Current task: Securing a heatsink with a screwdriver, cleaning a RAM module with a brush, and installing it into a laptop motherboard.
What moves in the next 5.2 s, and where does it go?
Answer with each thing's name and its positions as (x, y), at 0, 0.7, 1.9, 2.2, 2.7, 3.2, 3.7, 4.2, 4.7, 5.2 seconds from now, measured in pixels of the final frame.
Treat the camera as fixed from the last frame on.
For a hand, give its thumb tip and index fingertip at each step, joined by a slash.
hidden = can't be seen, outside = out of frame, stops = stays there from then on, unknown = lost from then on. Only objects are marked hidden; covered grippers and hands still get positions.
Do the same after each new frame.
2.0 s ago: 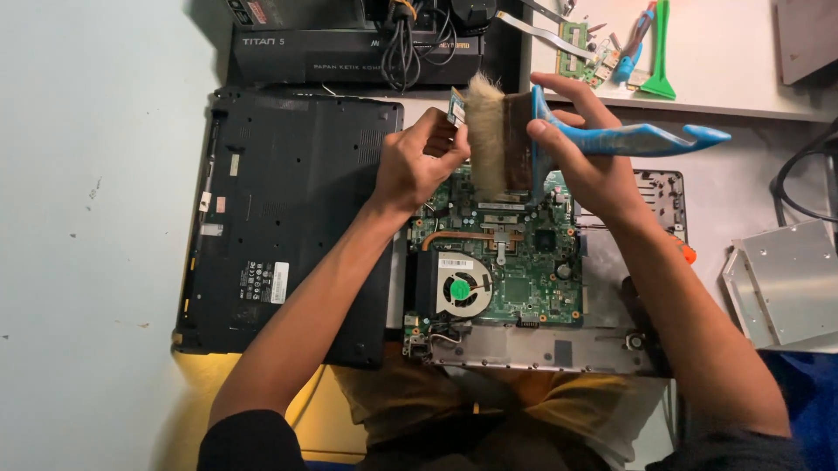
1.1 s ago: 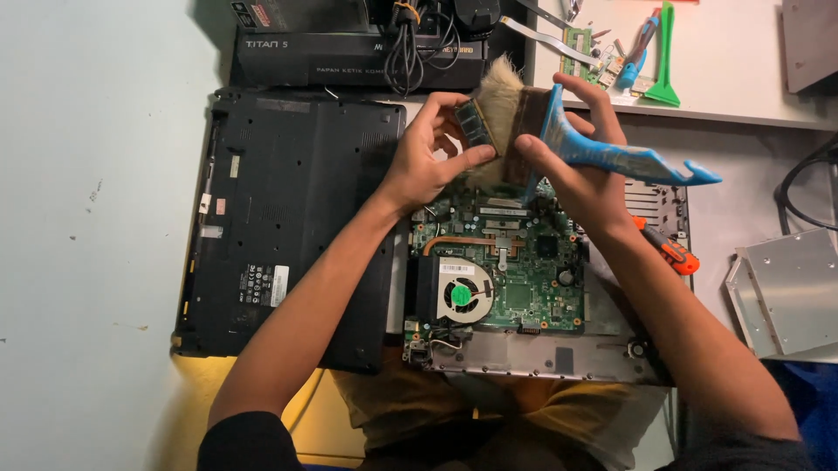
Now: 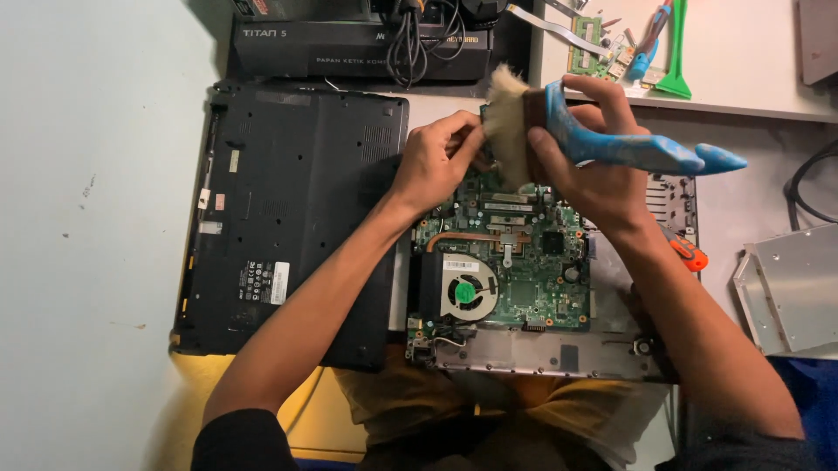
blue-handled paint brush: (576, 140) (598, 134) (603, 135) (581, 144) (565, 161) (567, 158) (565, 168) (573, 167) (600, 134) (606, 133)
blue-green RAM module: (483, 127) (496, 126) (484, 127) (484, 117) (476, 107) (488, 114) (493, 117) (498, 119) (503, 121) (497, 122)
left hand: (488, 133)/(489, 140) (485, 126)/(489, 139) (475, 112)/(475, 123) (484, 124)/(482, 96) (481, 123)/(472, 108) (487, 131)/(491, 101) (481, 145)/(499, 122) (488, 136)/(494, 108) (492, 139)/(496, 105) (486, 136)/(487, 109)
right hand: (535, 136)/(567, 90) (558, 123)/(596, 78) (566, 122)/(604, 80) (540, 135)/(579, 88) (526, 154)/(547, 99) (528, 151)/(559, 98) (531, 156)/(558, 109) (539, 150)/(568, 104) (567, 122)/(599, 83) (565, 123)/(595, 77)

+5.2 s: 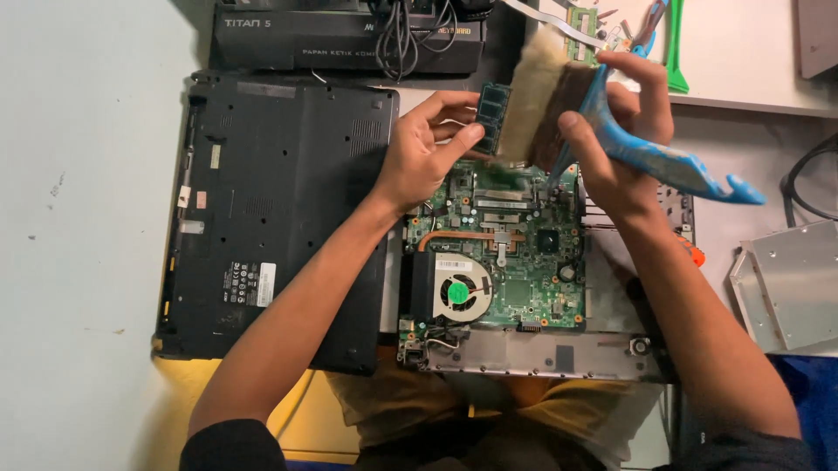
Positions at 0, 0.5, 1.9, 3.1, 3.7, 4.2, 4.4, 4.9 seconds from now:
blue-handled paint brush: (605, 130) (568, 156) (561, 163) (567, 168) (570, 149) (579, 145) (577, 157) (584, 156)
blue-green RAM module: (491, 118) (486, 110) (468, 116) hidden hidden (486, 116) stops
left hand: (480, 132)/(481, 104) (481, 129)/(493, 104) (472, 118)/(481, 116) (475, 132)/(488, 126) (483, 137)/(493, 109) (483, 137)/(492, 113) (482, 139)/(491, 110) (480, 135)/(488, 119)
right hand: (562, 118)/(594, 71) (530, 141)/(560, 94) (528, 145)/(552, 91) (534, 154)/(558, 100) (540, 134)/(565, 86) (549, 131)/(577, 82) (544, 139)/(572, 90) (549, 144)/(577, 95)

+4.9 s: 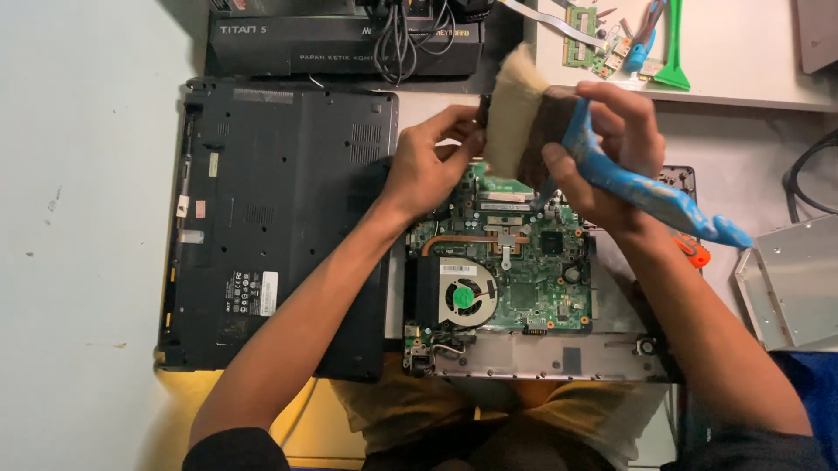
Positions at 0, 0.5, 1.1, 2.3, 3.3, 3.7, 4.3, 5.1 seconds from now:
blue-handled paint brush: (589, 157) (570, 160) (561, 170) (584, 161) (584, 152) (555, 176) (607, 128) (620, 270)
blue-green RAM module: (483, 115) (479, 116) hidden (482, 105) (484, 122) (487, 124) (492, 126) (480, 138)
left hand: (483, 137)/(490, 121) (481, 132)/(486, 118) (480, 135)/(489, 116) (477, 128)/(495, 103) (476, 135)/(491, 109) (468, 141)/(486, 118) (477, 144)/(495, 116) (482, 145)/(474, 138)
right hand: (553, 146)/(581, 96) (543, 140)/(573, 91) (536, 148)/(561, 99) (543, 153)/(561, 97) (546, 132)/(581, 88) (522, 160)/(551, 117) (575, 113)/(617, 76) (638, 286)/(615, 224)

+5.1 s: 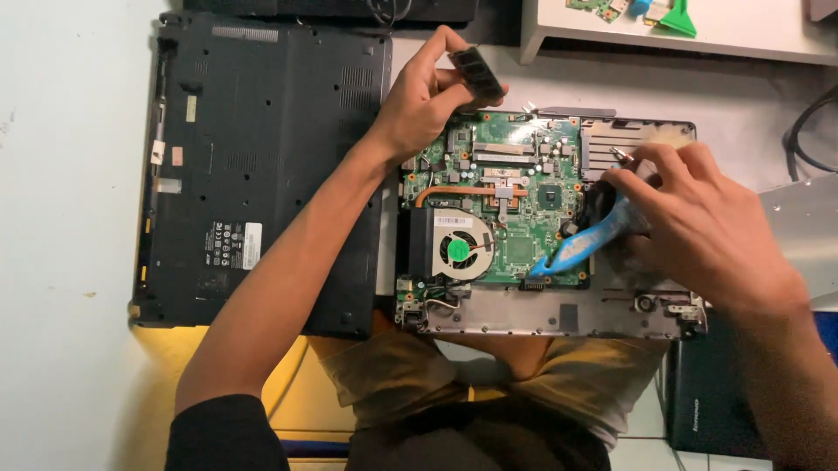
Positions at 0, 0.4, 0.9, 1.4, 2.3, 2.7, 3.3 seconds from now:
blue-green RAM module: (477, 75) (477, 80) (519, 69) (515, 94) (502, 87) (520, 85) (512, 122)
left hand: (479, 82)/(471, 74) (490, 85)/(473, 81) (498, 118)/(499, 89) (491, 92)/(503, 63) (486, 91)/(487, 89) (498, 109)/(517, 83) (486, 104)/(487, 107)
right hand: (635, 240)/(614, 174) (539, 143)/(539, 103) (520, 78)/(527, 82) (527, 99)/(521, 96) (553, 68)/(525, 95) (537, 99)/(542, 109) (532, 112)/(532, 120)

